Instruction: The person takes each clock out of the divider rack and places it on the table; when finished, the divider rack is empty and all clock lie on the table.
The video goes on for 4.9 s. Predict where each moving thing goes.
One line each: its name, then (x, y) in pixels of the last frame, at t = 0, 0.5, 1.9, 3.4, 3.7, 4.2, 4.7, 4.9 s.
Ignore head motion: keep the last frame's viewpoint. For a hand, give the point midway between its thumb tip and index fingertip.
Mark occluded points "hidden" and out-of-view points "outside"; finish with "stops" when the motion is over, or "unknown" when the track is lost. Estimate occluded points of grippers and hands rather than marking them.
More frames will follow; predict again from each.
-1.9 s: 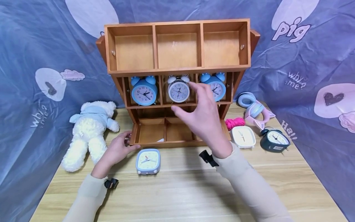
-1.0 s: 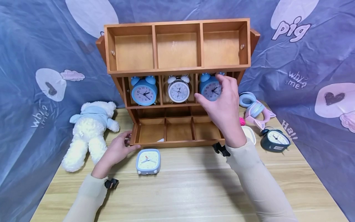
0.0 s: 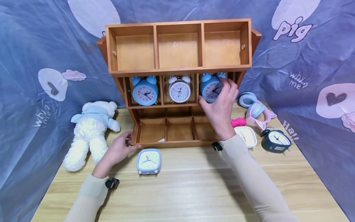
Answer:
light blue twin-bell alarm clock: (214, 90) (213, 90) (214, 89) (208, 107) (205, 113) (197, 125) (193, 136) (191, 139)
right hand: (214, 86) (215, 87) (216, 85) (210, 103) (206, 110) (198, 123) (193, 135) (191, 138)

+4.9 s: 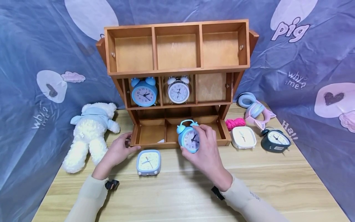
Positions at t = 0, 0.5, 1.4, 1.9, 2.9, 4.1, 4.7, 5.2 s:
light blue twin-bell alarm clock: (190, 139) (184, 150) (179, 161) (177, 164) stops
right hand: (190, 139) (185, 149) (178, 161) (176, 164) (175, 163) (176, 154) (181, 136) (186, 116)

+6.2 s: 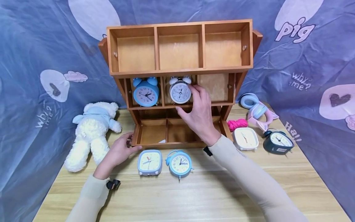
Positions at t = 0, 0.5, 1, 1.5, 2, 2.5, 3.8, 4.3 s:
right hand: (185, 96) (182, 91) (179, 90) (179, 90) (179, 90) (180, 90) (182, 90) (185, 94)

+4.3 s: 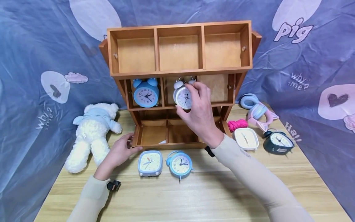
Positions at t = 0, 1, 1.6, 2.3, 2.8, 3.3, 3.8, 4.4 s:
white twin-bell alarm clock: (185, 97) (198, 114) (204, 125) (206, 142) (206, 154) (206, 162) stops
right hand: (185, 95) (198, 114) (205, 126) (207, 142) (207, 154) (208, 161) (207, 163) (204, 162)

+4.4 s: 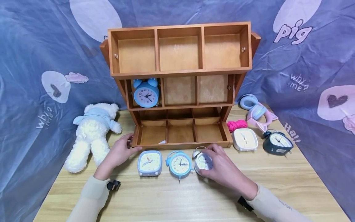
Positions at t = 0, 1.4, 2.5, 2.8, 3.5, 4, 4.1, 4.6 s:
right hand: (204, 162) (201, 151) (178, 130) (170, 121) (153, 100) (143, 93) stops

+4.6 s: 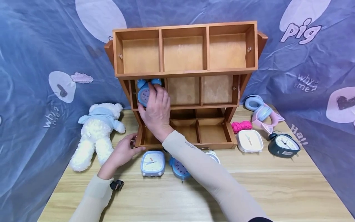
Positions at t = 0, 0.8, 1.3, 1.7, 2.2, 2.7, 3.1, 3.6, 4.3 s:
light blue twin-bell alarm clock: (150, 96) (151, 95) (150, 97) (151, 99) (155, 102) (159, 106) (166, 111) (176, 121) (192, 128)
right hand: (146, 91) (148, 91) (146, 92) (148, 94) (150, 98) (156, 102) (163, 108) (174, 118) (192, 125)

